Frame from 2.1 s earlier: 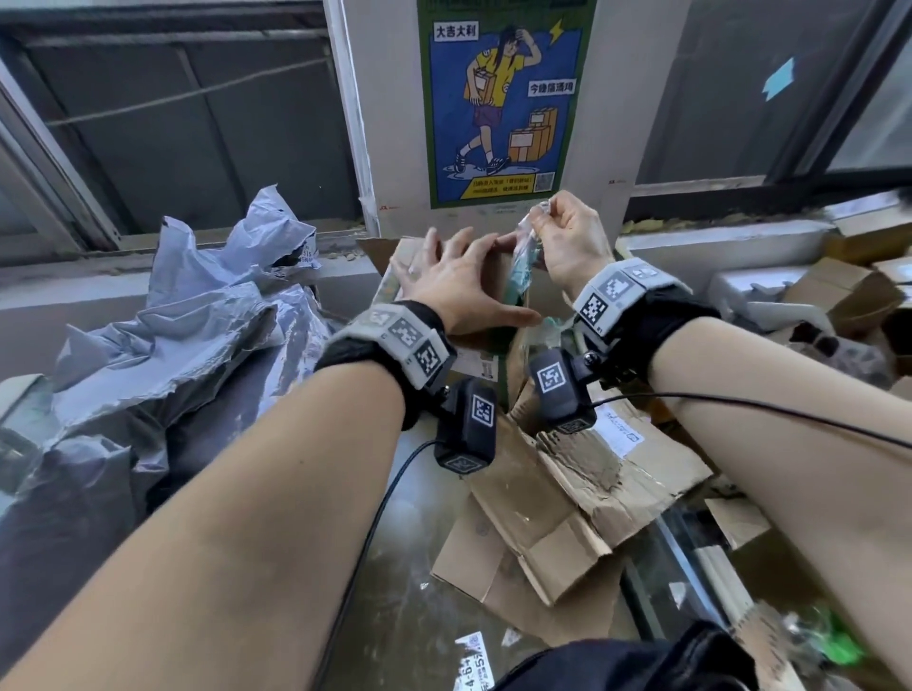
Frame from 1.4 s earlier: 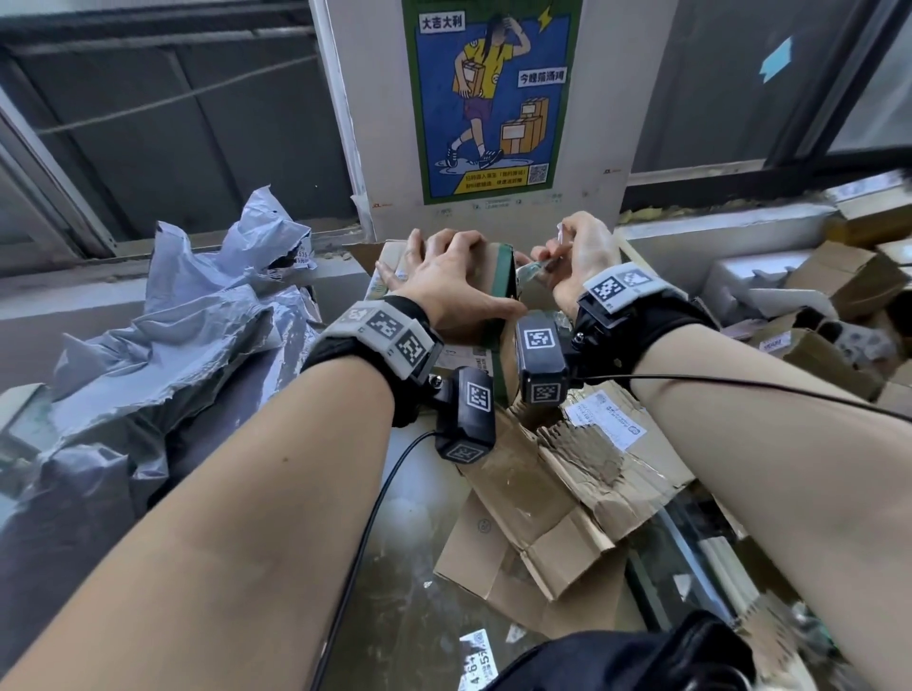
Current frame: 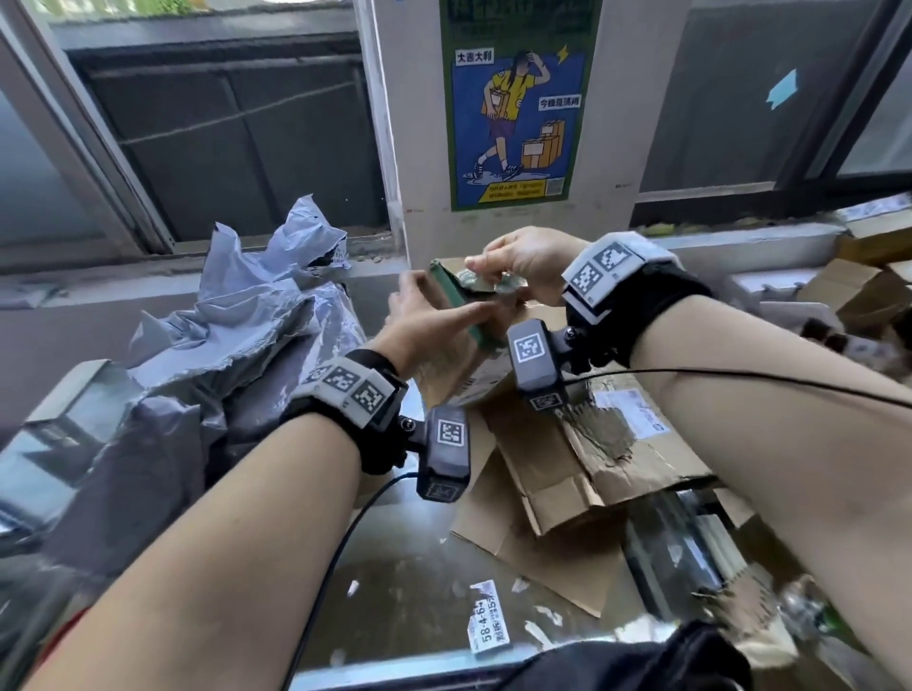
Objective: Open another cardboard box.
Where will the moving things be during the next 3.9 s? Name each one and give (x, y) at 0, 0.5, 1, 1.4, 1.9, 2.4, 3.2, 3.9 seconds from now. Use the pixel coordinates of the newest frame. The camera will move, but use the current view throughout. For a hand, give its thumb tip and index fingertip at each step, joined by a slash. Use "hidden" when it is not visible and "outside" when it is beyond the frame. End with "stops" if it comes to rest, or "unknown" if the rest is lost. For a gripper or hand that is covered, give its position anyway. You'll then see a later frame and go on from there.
brown cardboard box with green trim: (463, 339) (457, 362) (509, 329) (449, 349) (437, 364) (459, 357) (478, 342) (465, 336)
green and clear packing tape strip: (487, 282) (478, 313) (479, 353) (436, 304) (418, 331) (424, 322) (456, 316) (443, 337)
left hand: (509, 300)/(438, 283) (489, 336)/(433, 283) (458, 345)/(449, 321) (406, 272)/(406, 294) (372, 325)/(383, 341) (439, 337)/(417, 310) (460, 343)/(414, 300) (461, 345)/(415, 300)
right hand: (461, 270)/(475, 282) (463, 300)/(470, 303) (471, 334)/(473, 339) (408, 292)/(415, 299) (400, 301)/(404, 308) (397, 288)/(404, 307) (449, 244)/(466, 233) (428, 330)/(433, 333)

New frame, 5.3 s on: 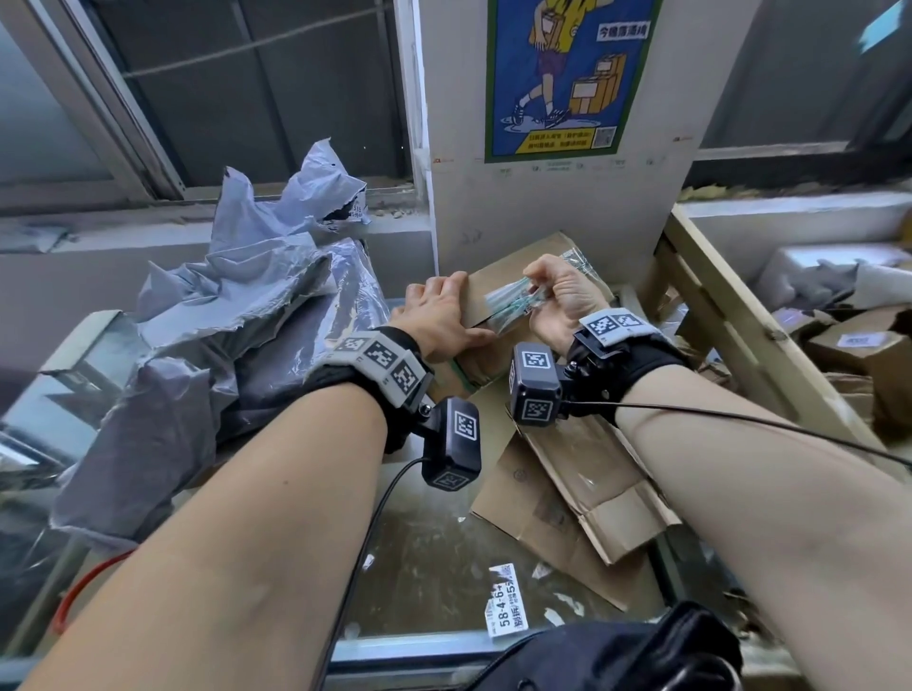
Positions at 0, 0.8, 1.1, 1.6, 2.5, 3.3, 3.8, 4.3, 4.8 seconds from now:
green and clear packing tape strip: (513, 301) (524, 305) (524, 305) (498, 321) (538, 332) (541, 333) (533, 360) (528, 359) (524, 351)
right hand: (514, 275)/(541, 275) (564, 276)/(586, 289) (527, 234)/(530, 219) (479, 342)/(501, 324) (522, 325)/(532, 322) (587, 274)/(604, 293) (497, 332)/(529, 328) (505, 314)/(512, 327) (529, 306)/(541, 308)

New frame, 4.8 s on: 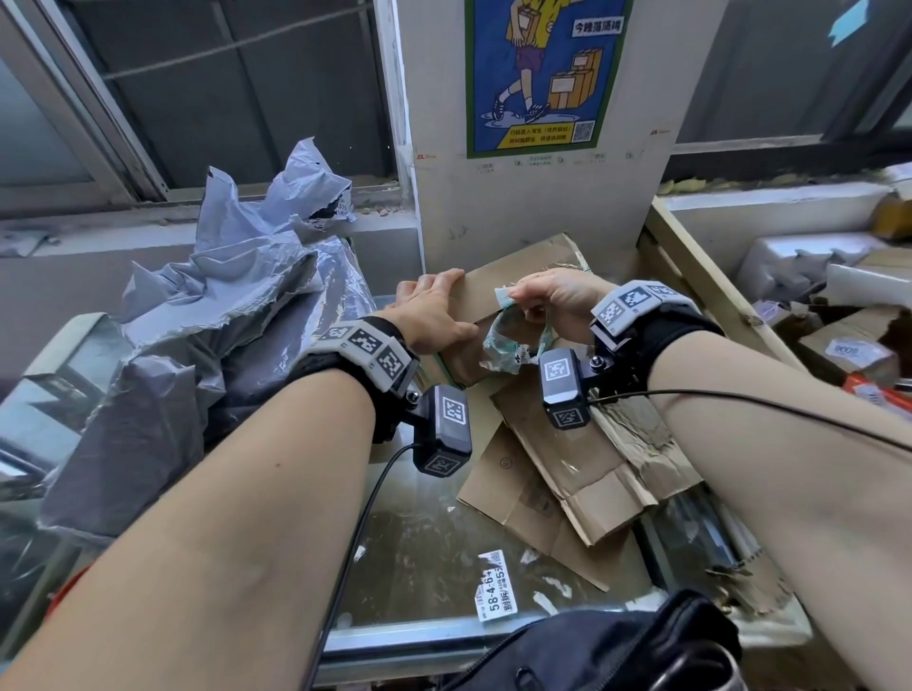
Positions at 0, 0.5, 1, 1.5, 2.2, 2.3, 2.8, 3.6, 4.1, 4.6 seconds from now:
brown cardboard box with green trim: (496, 302) (496, 301) (497, 306) (503, 311) (504, 308) (506, 308) (512, 309) stops
green and clear packing tape strip: (509, 342) (513, 338) (523, 335) (541, 342) (539, 342) (537, 350) (533, 361) (548, 359) (553, 356) (560, 361)
left hand: (476, 327)/(456, 268) (478, 327)/(458, 270) (487, 317)/(463, 266) (502, 330)/(490, 260) (522, 340)/(491, 259) (524, 342)/(490, 257) (529, 348)/(495, 260) (534, 350)/(503, 264) (538, 349)/(502, 264) (542, 351)/(501, 265)
right hand: (512, 297)/(523, 298) (530, 288)/(543, 287) (543, 283)/(532, 299) (555, 286)/(528, 269) (555, 286)/(530, 278) (543, 290)/(534, 287) (515, 295)/(532, 317) (540, 295)/(560, 311) (557, 283)/(561, 305) (522, 332)/(558, 338)

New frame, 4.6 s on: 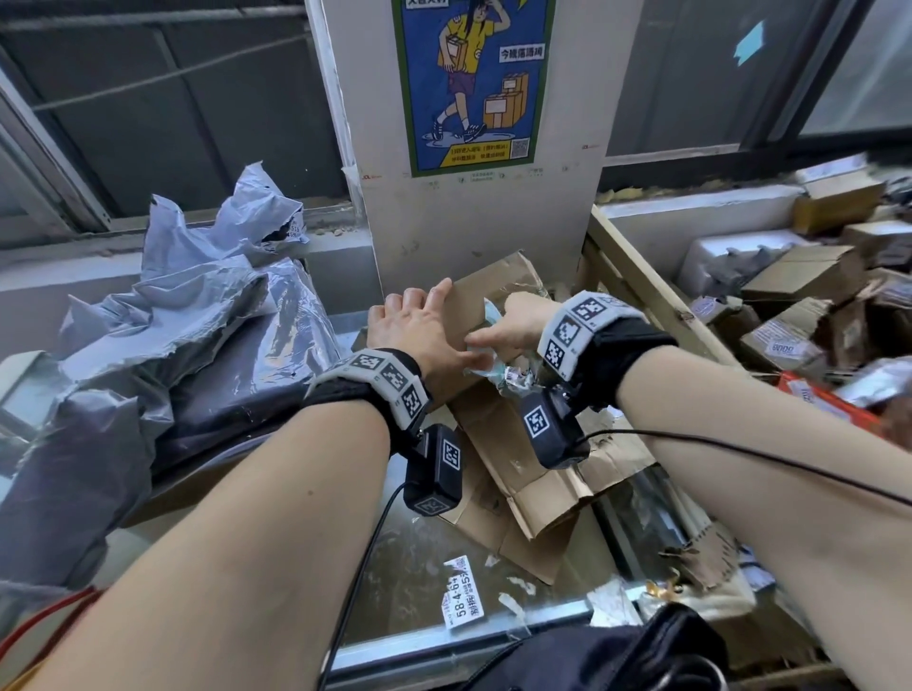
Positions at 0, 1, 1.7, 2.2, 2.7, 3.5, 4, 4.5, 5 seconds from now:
brown cardboard box with green trim: (465, 322) (465, 328) (462, 328) (454, 315) (438, 312) (431, 312) (428, 318) (421, 316) (419, 312)
green and clear packing tape strip: (510, 365) (514, 356) (512, 359) (509, 335) (502, 327) (496, 337) (502, 353) (498, 349) (506, 344)
left hand: (491, 357)/(447, 277) (473, 378)/(451, 280) (466, 402)/(446, 278) (464, 394)/(436, 263) (426, 388)/(421, 253) (419, 382)/(421, 252) (409, 387)/(424, 258) (403, 386)/(412, 256) (404, 386)/(397, 256)
right hand: (470, 340)/(505, 343) (501, 350)/(500, 350) (489, 344)/(487, 352) (466, 337)/(476, 319) (460, 336)/(475, 321) (467, 310)/(478, 326) (482, 324)/(477, 341) (482, 316)/(485, 337) (483, 304)/(489, 310)

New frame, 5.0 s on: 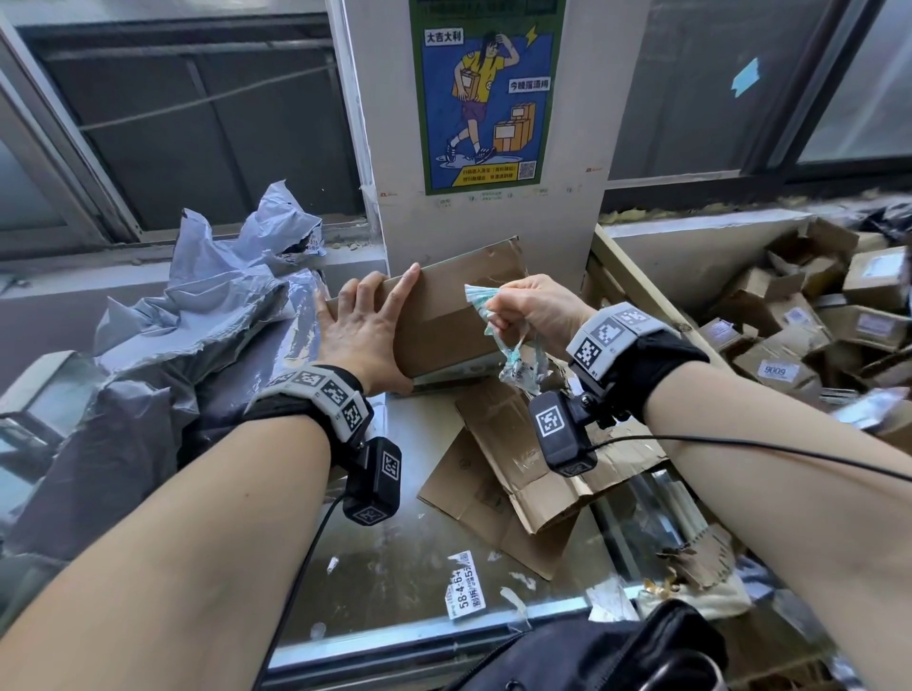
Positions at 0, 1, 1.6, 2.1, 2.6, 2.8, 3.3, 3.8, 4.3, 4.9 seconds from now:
brown cardboard box with green trim: (430, 316) (419, 309) (424, 304) (424, 296) (421, 296) (419, 295) (411, 298) (401, 297) (425, 297) (432, 296)
green and clear packing tape strip: (510, 345) (510, 318) (507, 333) (520, 341) (507, 334) (505, 332) (500, 326) (495, 320) stops
left hand: (414, 385)/(411, 264) (445, 366)/(440, 248) (450, 358)/(460, 239) (441, 348)/(463, 230) (446, 355)/(448, 232) (443, 354)/(442, 231) (430, 355)/(422, 235) (486, 340)/(430, 221) (476, 346)/(429, 245) (482, 342)/(435, 229)
right hand: (490, 308)/(495, 313) (515, 270)/(505, 257) (482, 279)/(523, 251) (472, 284)/(495, 313) (477, 274)/(501, 311) (479, 274)/(499, 308) (477, 274)/(491, 304) (471, 263)/(493, 285) (474, 264)/(476, 275) (466, 272)/(474, 280)

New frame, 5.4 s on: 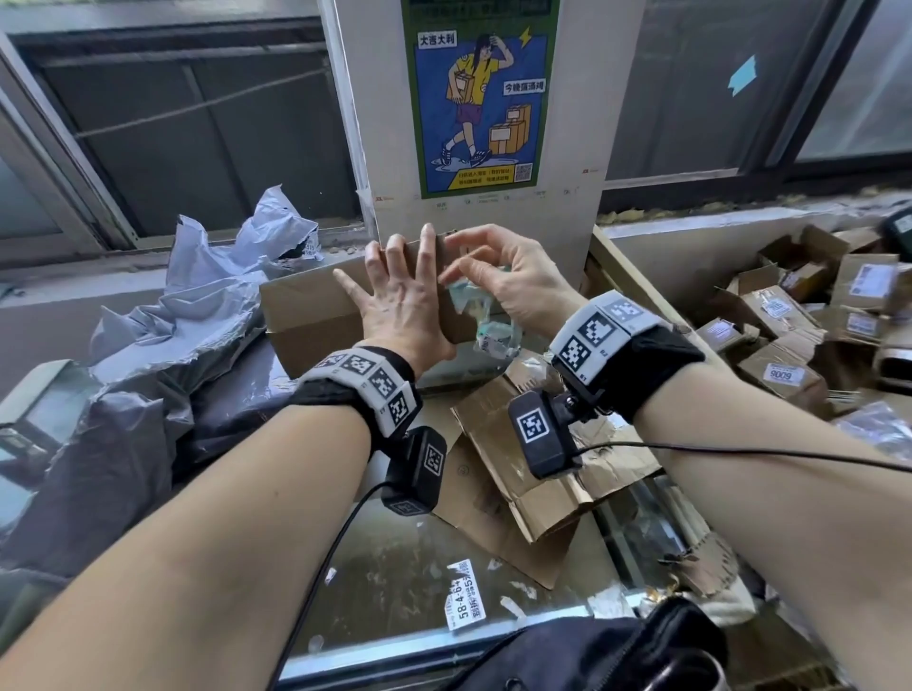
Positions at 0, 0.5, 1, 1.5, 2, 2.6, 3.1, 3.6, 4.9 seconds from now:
brown cardboard box with green trim: (379, 308) (378, 312) (382, 312) (389, 321) (424, 317) (429, 313) (423, 307) (426, 312) (422, 289)
green and clear packing tape strip: (489, 316) (486, 295) (497, 316) (508, 338) (519, 360) (507, 340) (506, 324) (514, 308) (471, 258)
left hand: (459, 345)/(426, 226) (472, 354)/(454, 232) (471, 354)/(458, 234) (486, 365)/(457, 244) (486, 373)/(446, 248) (488, 362)/(432, 249) (481, 349)/(426, 243) (492, 341)/(423, 243) (483, 291)/(356, 240)
right hand: (459, 264)/(448, 247) (505, 275)/(483, 233) (466, 291)/(489, 281) (463, 307)/(490, 325) (464, 305)/(465, 316) (470, 295)/(467, 299) (488, 275)/(490, 284) (489, 260)/(487, 286) (472, 268)/(461, 245)

